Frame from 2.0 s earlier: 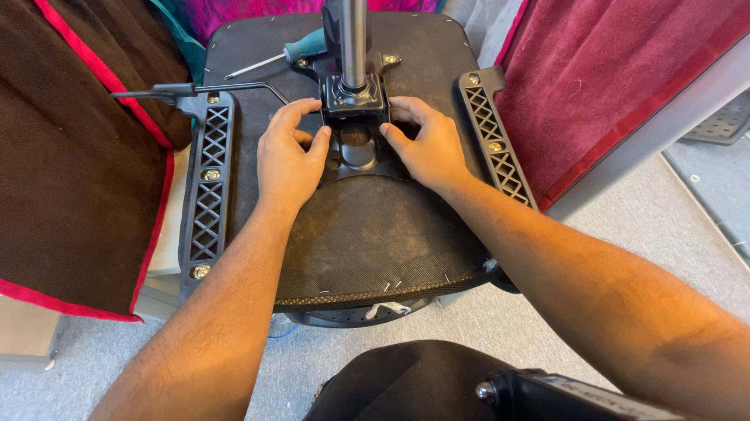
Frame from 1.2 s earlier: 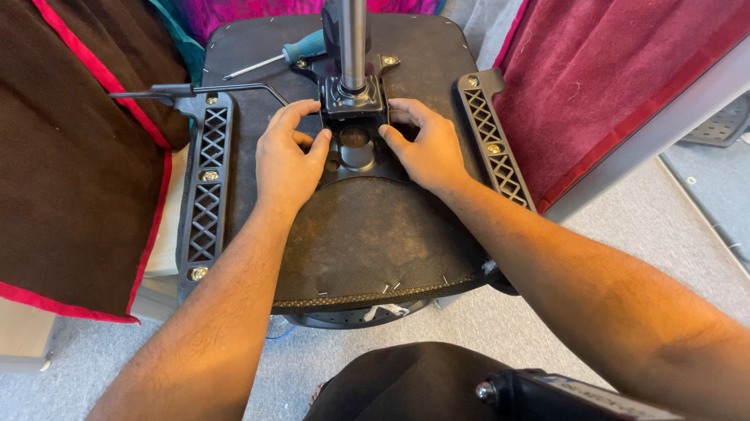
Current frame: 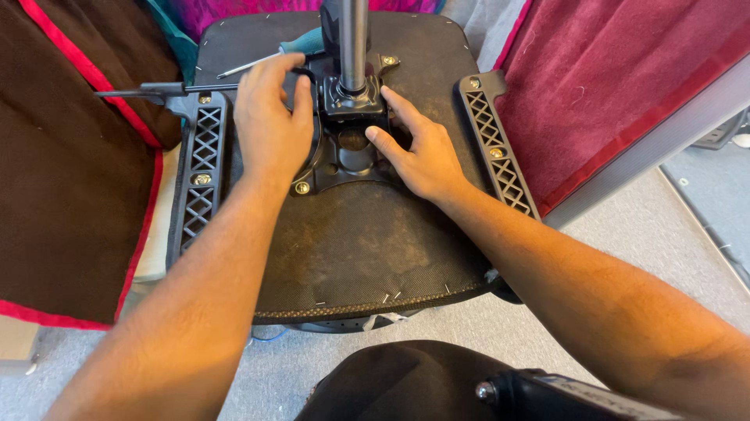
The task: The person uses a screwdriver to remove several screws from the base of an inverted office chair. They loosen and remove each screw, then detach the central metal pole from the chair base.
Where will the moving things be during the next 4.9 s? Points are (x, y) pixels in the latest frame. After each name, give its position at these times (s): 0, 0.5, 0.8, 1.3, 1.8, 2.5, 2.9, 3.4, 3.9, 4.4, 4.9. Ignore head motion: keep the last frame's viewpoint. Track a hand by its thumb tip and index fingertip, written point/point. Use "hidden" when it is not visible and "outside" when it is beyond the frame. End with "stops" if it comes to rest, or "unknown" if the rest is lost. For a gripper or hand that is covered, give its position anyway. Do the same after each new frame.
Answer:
teal-handled screwdriver: (291, 47) (294, 50) (285, 29) (274, 77) (421, 128) (443, 115) (446, 113) (445, 117) (446, 117) (445, 115) (452, 121)
left hand: (303, 84)/(297, 58) (277, 69)/(279, 46) (273, 51)/(270, 31) (273, 103)/(273, 80) (413, 156)/(415, 131) (427, 162)/(433, 153) (429, 162)/(436, 155) (428, 163)/(433, 155) (429, 161)/(436, 157) (430, 162)/(435, 159) (432, 167)/(436, 166)
right hand: (370, 133)/(384, 86) (378, 129)/(388, 89) (378, 127)/(390, 87) (389, 116)/(389, 92) (440, 94)/(442, 51) (444, 91)/(468, 37) (439, 90)/(474, 38) (441, 94)/(503, 22) (432, 94)/(497, 10) (441, 75)/(480, 22) (485, 31)/(472, 30)

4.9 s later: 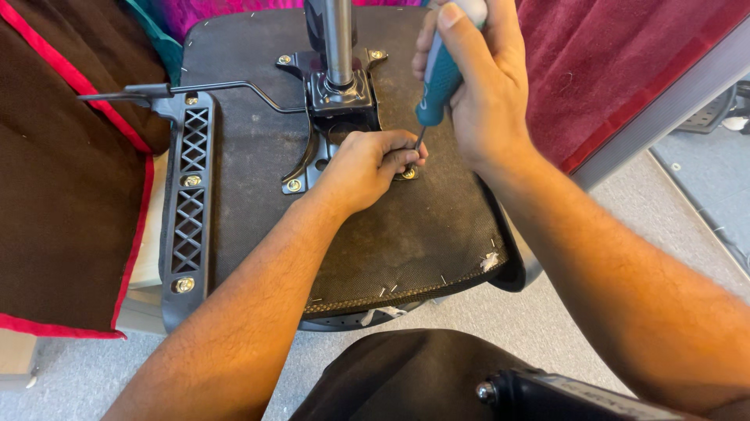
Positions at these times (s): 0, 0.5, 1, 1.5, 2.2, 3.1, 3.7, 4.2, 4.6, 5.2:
teal-handled screwdriver: (431, 106) (434, 116) (439, 117) (431, 106) (434, 105) (430, 93) stops
left hand: (417, 155)/(420, 154) (418, 161)/(422, 163) (417, 159)/(422, 160) (414, 157)/(418, 157) (417, 158)/(418, 153) (417, 158)/(412, 146) (417, 157)/(407, 149) (414, 156)/(407, 145) stops
right hand: (458, 13)/(447, 12) (448, 9)/(439, 16) (453, 7)/(455, 55) outside/(436, 32) outside/(440, 36) outside (449, 26)/outside (432, 15)/(446, 1) (430, 32)/(453, 5) (437, 31)/(457, 2)

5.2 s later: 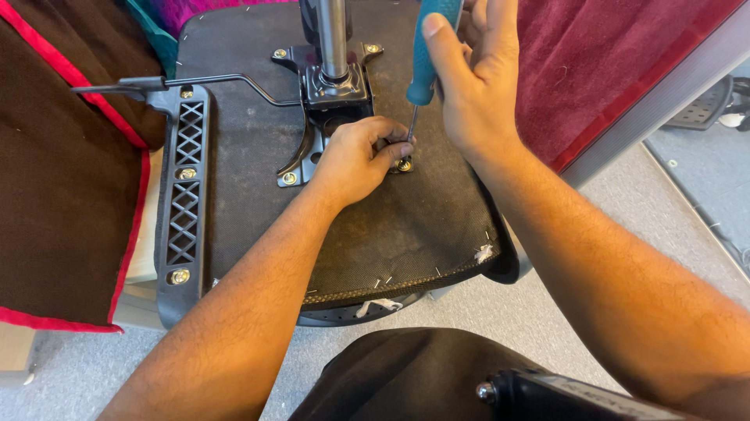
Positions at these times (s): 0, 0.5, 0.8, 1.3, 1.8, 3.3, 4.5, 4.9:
left hand: (409, 150)/(405, 138) (408, 152)/(403, 141) (409, 152)/(402, 142) (412, 153)/(403, 142) (413, 153)/(404, 142) (408, 168)/(405, 151) (406, 171)/(406, 152) (407, 173)/(402, 157)
right hand: (432, 24)/outside (420, 32)/outside (439, 28)/outside (430, 31)/(452, 5) (434, 18)/(445, 0) (430, 29)/(453, 2) (426, 25)/outside (420, 25)/outside

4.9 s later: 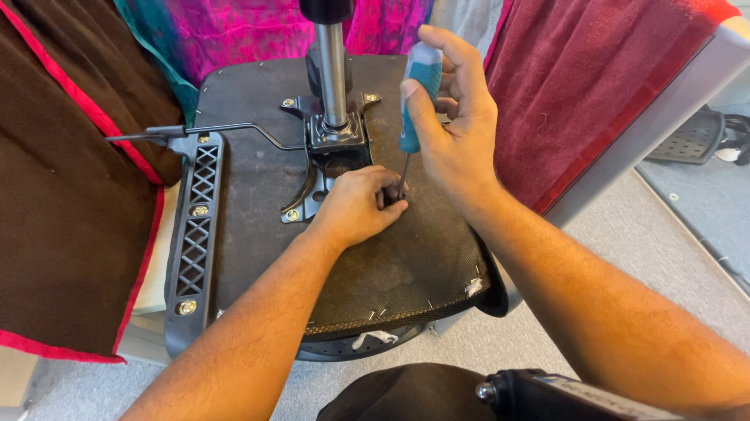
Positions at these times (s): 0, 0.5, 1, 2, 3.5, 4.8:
left hand: (403, 207)/(399, 192) (401, 207)/(402, 190) (405, 201)/(388, 175) outside/(539, 419) (414, 180)/(404, 164) (401, 208)/(392, 197)

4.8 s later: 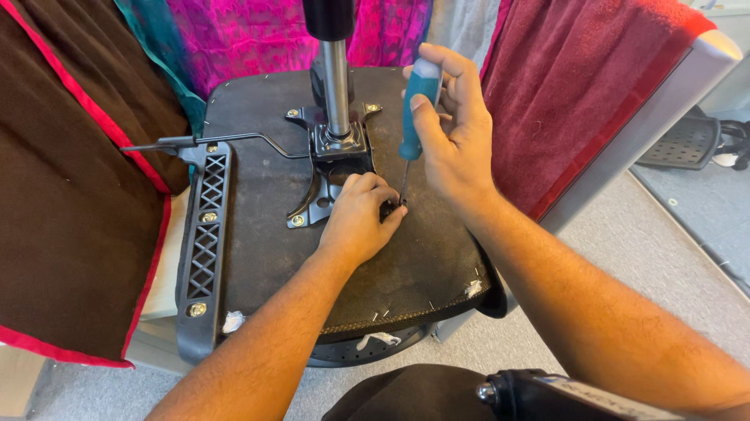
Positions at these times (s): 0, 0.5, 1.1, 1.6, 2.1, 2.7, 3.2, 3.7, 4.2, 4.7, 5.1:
teal-handled screwdriver: (410, 144) (412, 146) (417, 145) (415, 145) (412, 143) (412, 142) (462, 119) (417, 169) (415, 178) stops
right hand: (411, 94)/(426, 52) (408, 105)/(428, 61) (416, 100)/(434, 59) (432, 94)/(431, 50) (411, 100)/(442, 42) (412, 106)/(439, 46) (447, 82)/(483, 34) (404, 175)/(417, 135) (400, 177)/(412, 147) stops

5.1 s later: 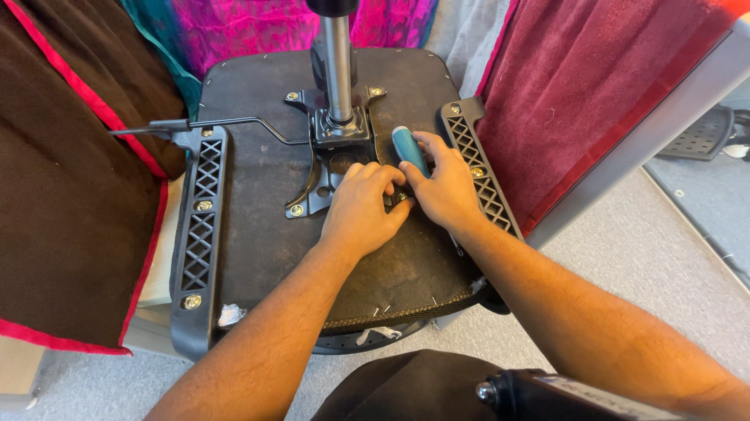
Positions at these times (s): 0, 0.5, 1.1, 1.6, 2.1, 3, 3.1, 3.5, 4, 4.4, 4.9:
teal-handled screwdriver: (420, 167) (411, 175) (408, 170) (410, 168) (410, 178) stops
right hand: (403, 166)/(417, 133) (417, 154)/(415, 135) (407, 163)/(413, 141) stops

